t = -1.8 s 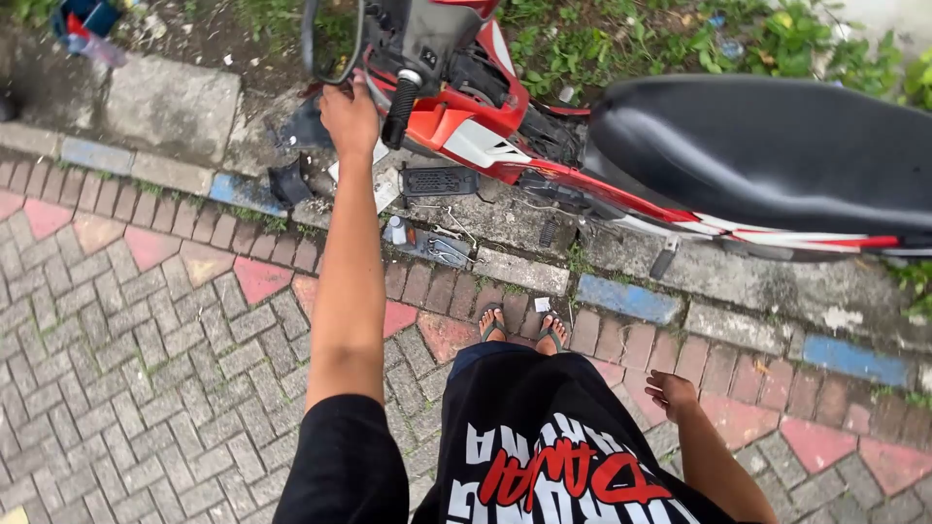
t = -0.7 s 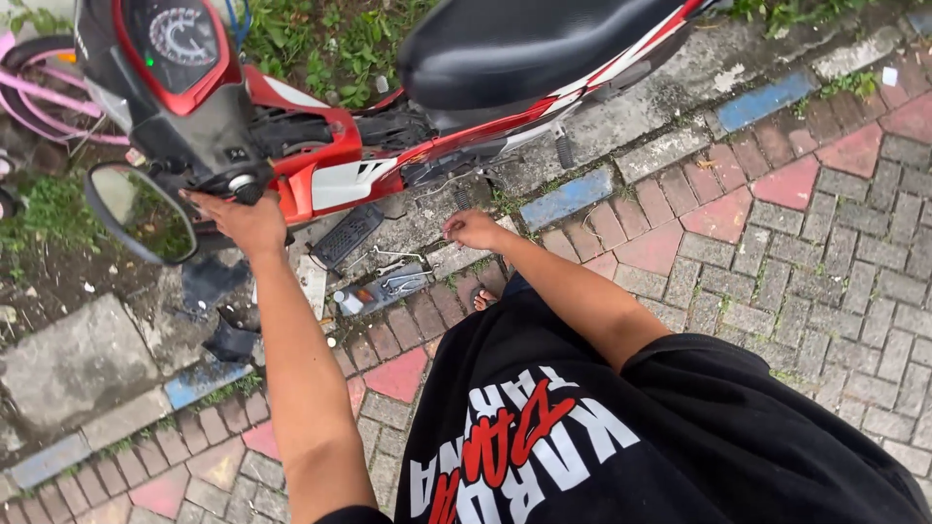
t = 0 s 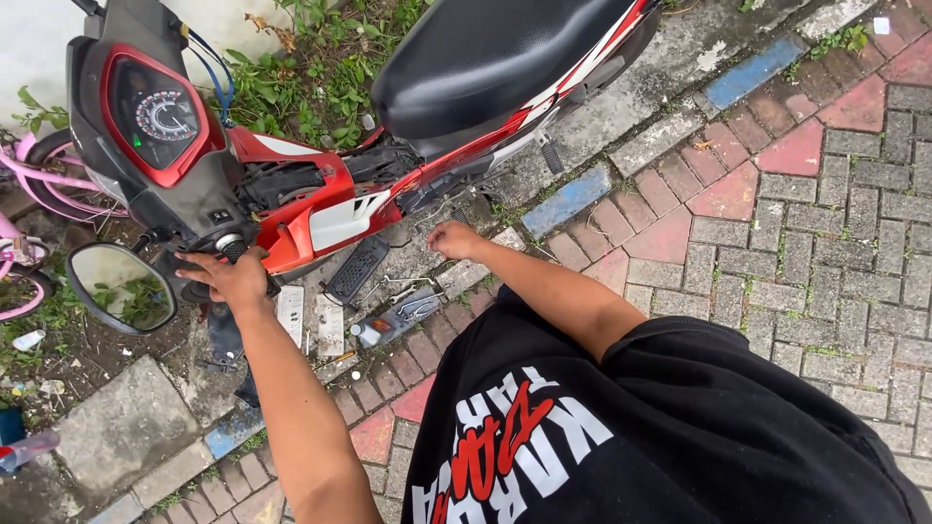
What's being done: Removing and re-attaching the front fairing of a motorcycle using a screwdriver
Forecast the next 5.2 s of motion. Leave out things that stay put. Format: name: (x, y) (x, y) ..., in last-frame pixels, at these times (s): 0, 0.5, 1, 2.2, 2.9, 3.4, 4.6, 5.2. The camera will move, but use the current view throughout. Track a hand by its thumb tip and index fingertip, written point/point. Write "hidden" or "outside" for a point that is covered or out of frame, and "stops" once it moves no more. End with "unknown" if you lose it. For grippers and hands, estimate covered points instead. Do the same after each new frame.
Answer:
motorcycle handlebar with speedometer and headlight: (153, 116) (152, 115) (150, 122) (153, 132) (159, 123) (190, 104) stops
left hand: (263, 254)/(188, 255) (265, 254)/(187, 256) (270, 252)/(192, 254) (266, 250)/(191, 252) (266, 244)/(198, 272) (373, 313)/(332, 351) (541, 411)/(543, 407) (457, 346)/(449, 348)
right hand: (428, 249)/(426, 244) (429, 251)/(428, 245) (437, 251)/(434, 245) (446, 263)/(444, 258) (466, 281)/(466, 273) (681, 248)/(683, 251) (696, 258)/(691, 263) (603, 185)/(600, 188)

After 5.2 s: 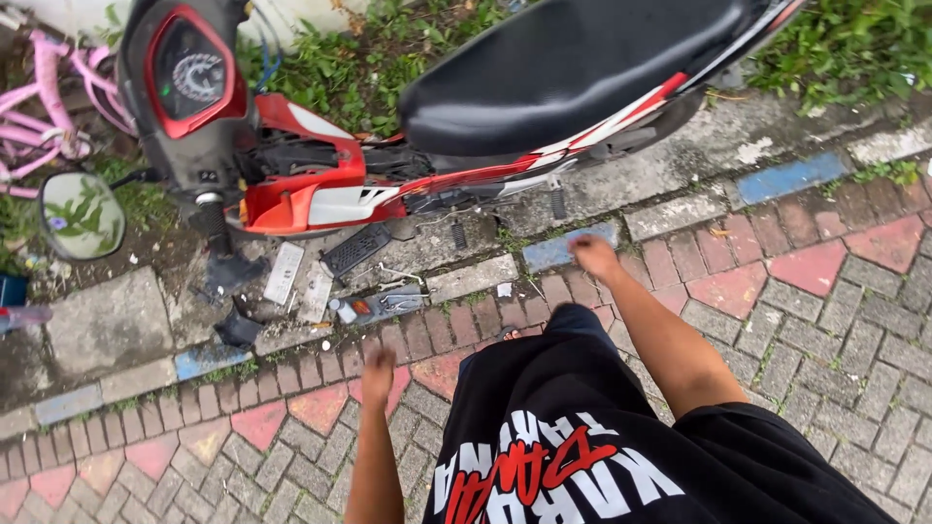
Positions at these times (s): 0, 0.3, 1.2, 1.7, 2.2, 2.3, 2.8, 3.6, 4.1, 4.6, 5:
motorcycle handlebar with speedometer and headlight: (189, 79) (189, 79) (189, 79) (189, 79) (189, 79) (189, 79) (189, 79) (189, 79) (204, 85) (189, 40) (194, 48)
left hand: (392, 350)/(388, 350) (368, 241)/(366, 235) (455, 110)/(438, 93) (454, 108)/(438, 93) (450, 100)/(438, 89) (450, 99)/(437, 89) (447, 101)/(436, 89) (417, 150)/(400, 150) (235, 166)/(206, 184) (221, 150)/(174, 173) (223, 153)/(183, 174)
right hand: (570, 247)/(570, 248) (501, 182)/(496, 176) (468, 57)/(456, 52) (469, 61)/(457, 54) (464, 64)/(452, 57) (463, 64)/(451, 59) (461, 65)/(449, 60) (464, 64)/(453, 59) stops

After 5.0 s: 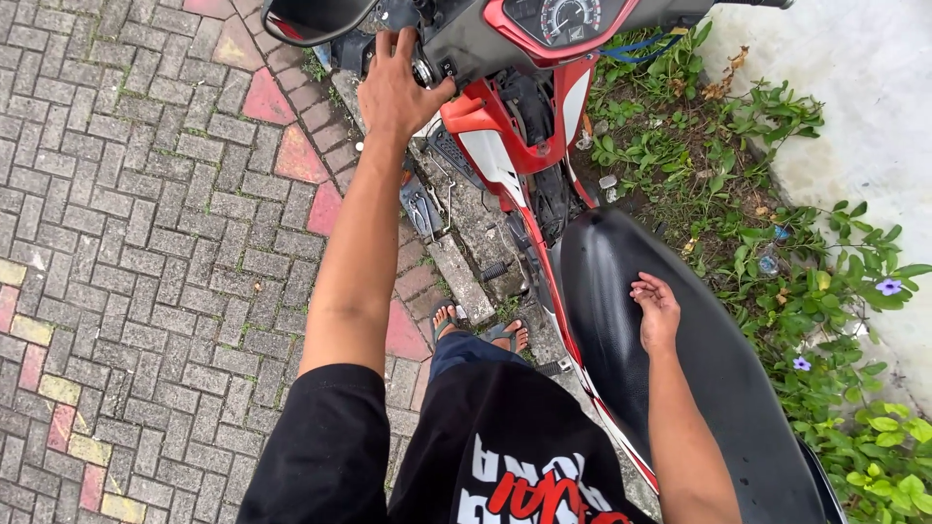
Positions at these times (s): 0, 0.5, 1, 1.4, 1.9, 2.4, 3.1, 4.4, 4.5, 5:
motorcycle handlebar with speedometer and headlight: (558, 20) (552, 30) (558, 118) stops
left hand: (451, 79)/(412, 43) (461, 76)/(401, 22) (324, 80)/(324, 67) (245, 302)/(242, 304) (208, 325)/(210, 327) (232, 208)/(242, 204) (233, 188)/(237, 187) (161, 111)/(167, 115) (162, 115)/(166, 113) (152, 50)/(150, 64)
right hand: (637, 289)/(641, 274) (590, 289)/(602, 273) (439, 339)/(449, 331) (418, 361)/(430, 352) (374, 393)/(385, 382) (351, 304)/(362, 298) (373, 357)/(382, 361) (316, 213)/(329, 218) (319, 225)/(331, 229) (312, 199)/(323, 201)

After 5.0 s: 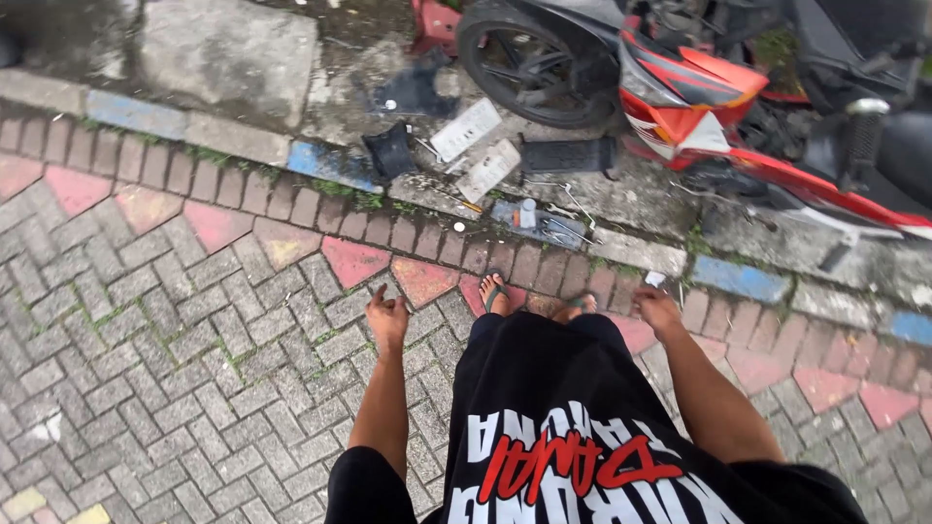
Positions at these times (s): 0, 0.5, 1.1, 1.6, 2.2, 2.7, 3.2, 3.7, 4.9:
red front fairing panel: (434, 25) (434, 25) (434, 25) (434, 25) (434, 25) (434, 25) (434, 25) (434, 25) outside
left hand: (401, 305)/(407, 317) (396, 334)/(380, 320) (373, 292)/(361, 287) (267, 247)/(275, 254) (275, 164)/(277, 168) (292, 101)/(294, 97) (291, 91)/(297, 90) (272, 32)/(277, 26) (293, 22)/(300, 21)
right hand: (634, 296)/(632, 290) (636, 287)/(634, 281) (593, 214)/(593, 211) (499, 214)/(501, 216) (476, 221)/(479, 222) (475, 203)/(478, 202) (442, 149)/(445, 153) (367, 82)/(371, 80) outside

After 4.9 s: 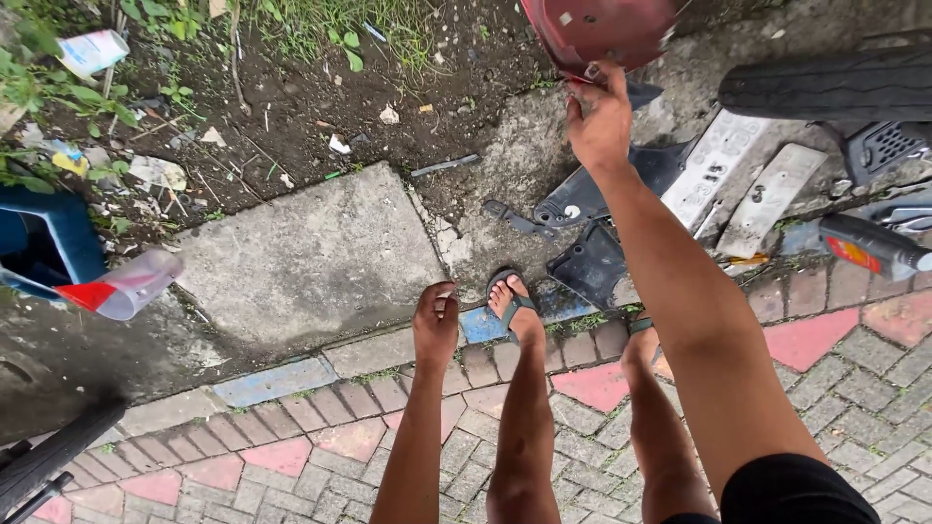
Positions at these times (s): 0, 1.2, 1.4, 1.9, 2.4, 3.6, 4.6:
red front fairing panel: (600, 32) outside outside outside outside outside hidden
left hand: (449, 299)/(453, 285) outside outside unknown
right hand: (573, 99)/(571, 89) outside outside outside unknown

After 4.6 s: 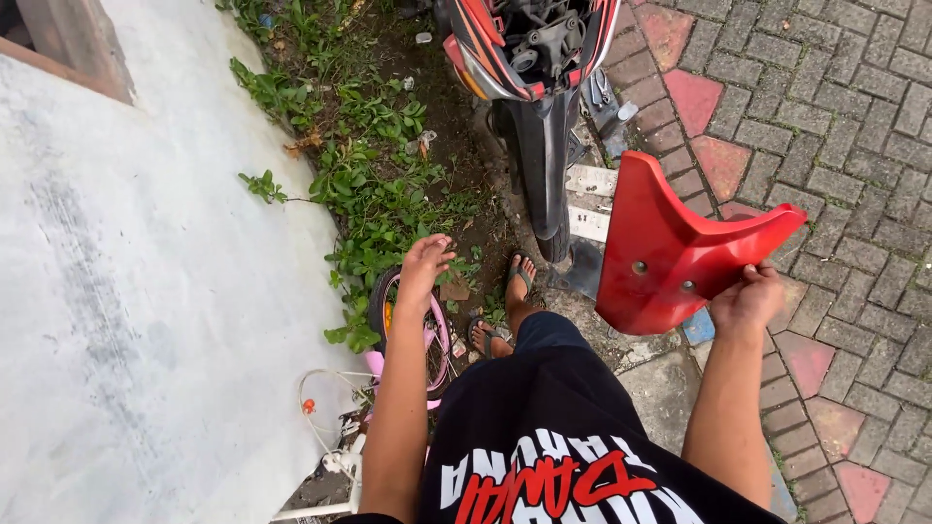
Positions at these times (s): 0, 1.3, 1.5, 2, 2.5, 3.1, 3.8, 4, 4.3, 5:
red front fairing panel: (673, 259) (570, 141) (557, 87) (550, 36) (549, 27) (539, 39) (536, 34) (541, 32) (555, 14) (569, 2)
left hand: (444, 244)/(447, 237) (541, 121)/(500, 104) (529, 68)/(485, 59) (523, 10)/(480, 7) (515, 19)/(482, 1) (510, 30)/(478, 26) (464, 2)/outside outside outside (516, 9)/outside
right hand: (742, 279)/(758, 263) (629, 129)/(633, 111) (607, 66)/(614, 52) (596, 0)/outside outside (557, 86)/(558, 103) (555, 79)/(564, 93) (564, 79)/(575, 96) (575, 10)/outside (586, 14)/outside

